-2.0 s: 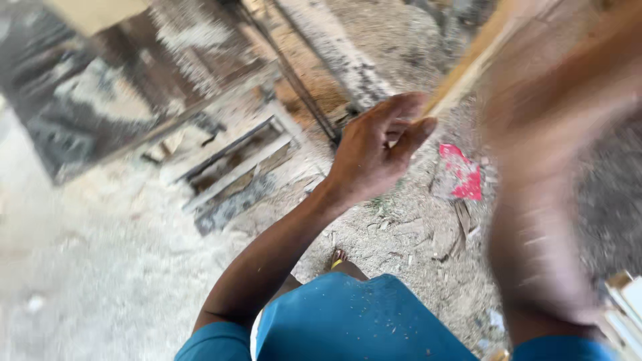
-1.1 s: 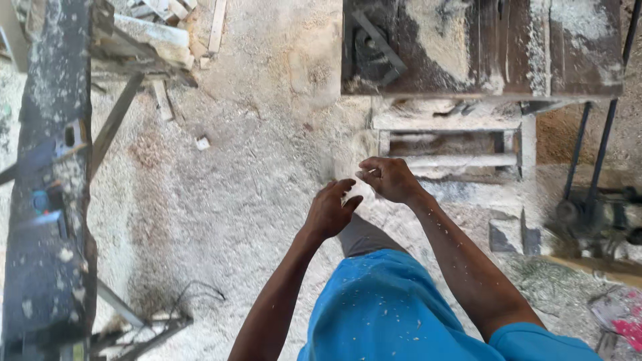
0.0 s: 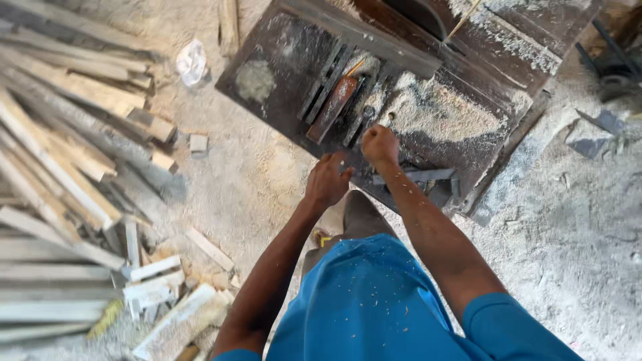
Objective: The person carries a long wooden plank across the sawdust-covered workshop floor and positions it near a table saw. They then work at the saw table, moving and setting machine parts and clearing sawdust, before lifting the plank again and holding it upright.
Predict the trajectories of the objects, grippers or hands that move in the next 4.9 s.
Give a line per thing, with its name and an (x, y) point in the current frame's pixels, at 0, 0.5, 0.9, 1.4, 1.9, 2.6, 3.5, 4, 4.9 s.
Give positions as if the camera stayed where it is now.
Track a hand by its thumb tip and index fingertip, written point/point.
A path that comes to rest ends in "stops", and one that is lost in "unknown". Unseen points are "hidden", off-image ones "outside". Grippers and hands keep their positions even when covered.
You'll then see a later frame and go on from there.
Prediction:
metal wrench: (363, 103) (363, 103) (361, 110) (355, 139) hidden hidden (396, 128) (397, 121) (354, 127)
left hand: (350, 170)/(342, 156) (327, 137)/(326, 125) (326, 144)/(333, 114) (363, 137)/(368, 129) (367, 144)/(361, 143) (371, 141)/(368, 142) (361, 134)/(364, 128) (326, 113)/(333, 106) (331, 101)/(334, 100)
right hand: (367, 128)/(367, 134) (346, 128)/(361, 121) (350, 138)/(362, 138) (353, 148)/(342, 149) (348, 131)/(342, 124) (344, 138)/(338, 141) (399, 138)/(395, 142) (407, 135)/(396, 134) (354, 130)/(349, 136)

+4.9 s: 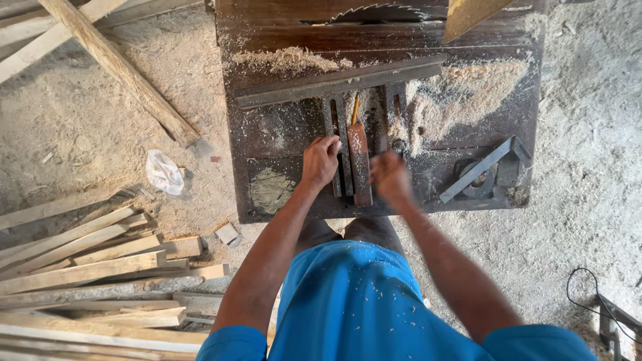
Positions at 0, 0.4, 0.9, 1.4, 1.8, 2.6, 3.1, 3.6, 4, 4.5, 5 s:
metal wrench: (389, 165) (350, 164) (300, 162) (299, 161) (307, 171) (345, 118) (358, 119) (358, 130) (358, 139) (358, 149) (399, 141)
left hand: (337, 144)/(337, 139) (335, 152)/(340, 144) (344, 149)/(338, 153) (342, 149)/(340, 149) (337, 143)/(335, 146) (341, 151)/(334, 152) (331, 147)/(329, 130) (342, 152)/(342, 143) (339, 147)/(336, 148) (336, 146)/(333, 150) (341, 149)/(338, 142)
right hand: (379, 157)/(377, 164) (320, 165)/(319, 162) (313, 148)/(294, 149) (310, 133)/(299, 141) (309, 150)/(303, 158) (352, 119)/(354, 118) (354, 121)/(358, 125) (321, 173)/(321, 167) (313, 158)/(309, 155) (352, 154)/(360, 156) (392, 143)/(403, 142)

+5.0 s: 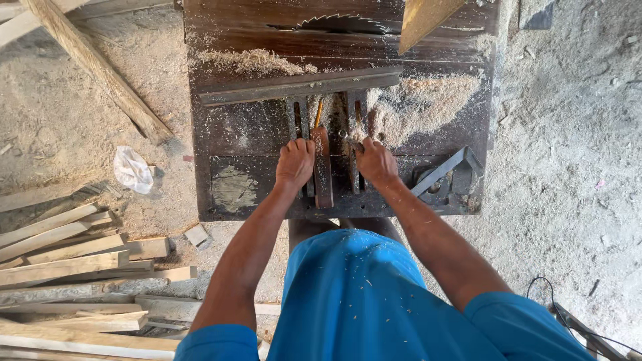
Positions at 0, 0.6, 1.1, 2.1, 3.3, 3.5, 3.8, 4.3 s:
metal wrench: (361, 147) (362, 146) (364, 166) (375, 142) (411, 124) (425, 109) (403, 89) (400, 63)
metal saw fence with two slotted arms: (304, 85) (304, 85) (304, 85) (304, 85) (302, 86) (299, 85) (308, 85) (297, 62)
left hand: (306, 153)/(303, 145) (308, 146)/(296, 155) (315, 150)/(306, 151) (346, 159)/(347, 143) (363, 105)/(325, 103) (351, 99)/(318, 104) (348, 96)/(316, 111) (345, 89)/(321, 86)
right hand: (354, 149)/(365, 148) (362, 157)/(363, 150) (366, 162)/(364, 172) (375, 140)/(380, 147) (404, 127)/(413, 128) (421, 113)/(427, 114) (401, 95)/(408, 93) (398, 65)/(400, 59)

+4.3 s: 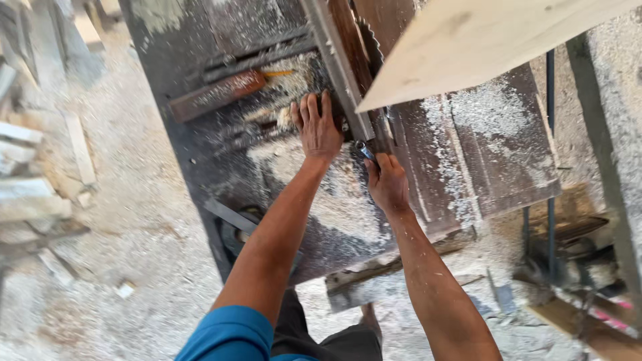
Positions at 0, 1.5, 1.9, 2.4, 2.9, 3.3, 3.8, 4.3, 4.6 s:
metal wrench: (371, 160) (377, 166) (380, 166) (377, 165) (376, 163) (375, 161) (377, 168) (375, 176) (376, 175)
metal saw fence with two slotted arms: (327, 40) (359, 108) (352, 109) (351, 107) (353, 103) (353, 102) (350, 95) (353, 97) (355, 99)
left hand: (330, 119)/(322, 90) (334, 108)/(317, 88) (319, 108)/(310, 85) (320, 109)/(314, 84) (326, 104)/(317, 84) (326, 102)/(317, 81) (328, 103)/(316, 80) (325, 94)/(320, 74) (347, 95)/(322, 81)
right hand: (367, 159)/(375, 160) (370, 156)/(377, 139) (366, 155)/(374, 131) (365, 155)/(372, 132) (364, 155)/(372, 128) (364, 155)/(372, 128) (365, 158)/(375, 135) (365, 166)/(375, 143) (366, 165)/(377, 140)

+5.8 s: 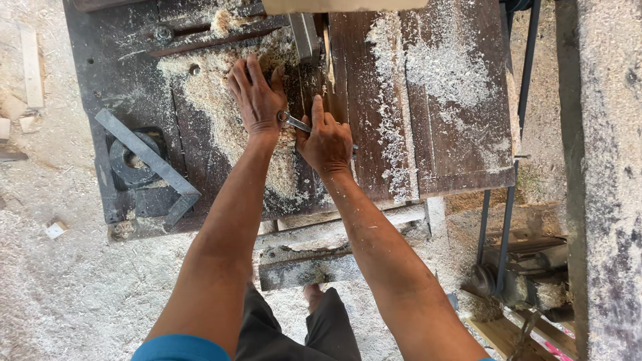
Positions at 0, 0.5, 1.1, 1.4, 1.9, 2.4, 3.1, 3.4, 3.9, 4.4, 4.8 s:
metal wrench: (315, 131) (282, 114) (214, 51) (226, 63) (222, 83) (217, 105) (228, 120) (239, 95) (192, 110) (223, 97) (228, 89)
left hand: (281, 59)/(253, 49) (264, 74)/(247, 59) (131, 81)/(134, 66) (139, 79)/(146, 65) (158, 21)/outside (181, 34)/(213, 17) (171, 30)/(208, 13) (158, 31)/(203, 15) (155, 36)/(201, 14) (157, 31)/(202, 13) (151, 24)/(201, 5)
right hand: (306, 118)/(321, 96) (279, 115)/(284, 95) (212, 58)/(210, 38) (222, 66)/(225, 54) (216, 80)/(227, 74) (213, 90)/(224, 100) (206, 92)/(219, 115) (210, 96)/(219, 111) (199, 104)/(186, 119) (198, 79)/(206, 113) (197, 83)/(213, 104)

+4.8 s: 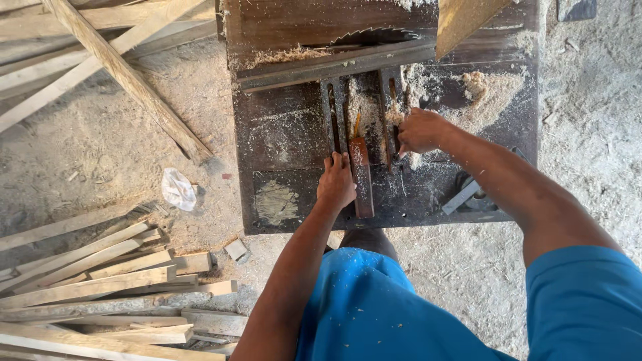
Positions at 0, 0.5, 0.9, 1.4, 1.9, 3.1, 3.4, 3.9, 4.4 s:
metal wrench: (406, 136) (420, 165) (407, 176) (366, 175) (352, 171) (352, 159) (351, 161) (363, 144) (340, 139)
left hand: (354, 187)/(343, 151) (356, 188)/(341, 152) (357, 187)/(344, 152) (336, 172)/(338, 147) (328, 185)/(324, 152) (341, 188)/(330, 153) (342, 191)/(330, 153) (345, 191)/(330, 153) (350, 190)/(331, 155)
right hand: (402, 157)/(414, 150) (402, 159)/(420, 165) (400, 168)/(407, 182) (368, 169)/(362, 159) (354, 170)/(348, 161) (341, 157)/(349, 159) (339, 156)/(350, 160) (348, 152)/(368, 150) (337, 148)/(347, 144)

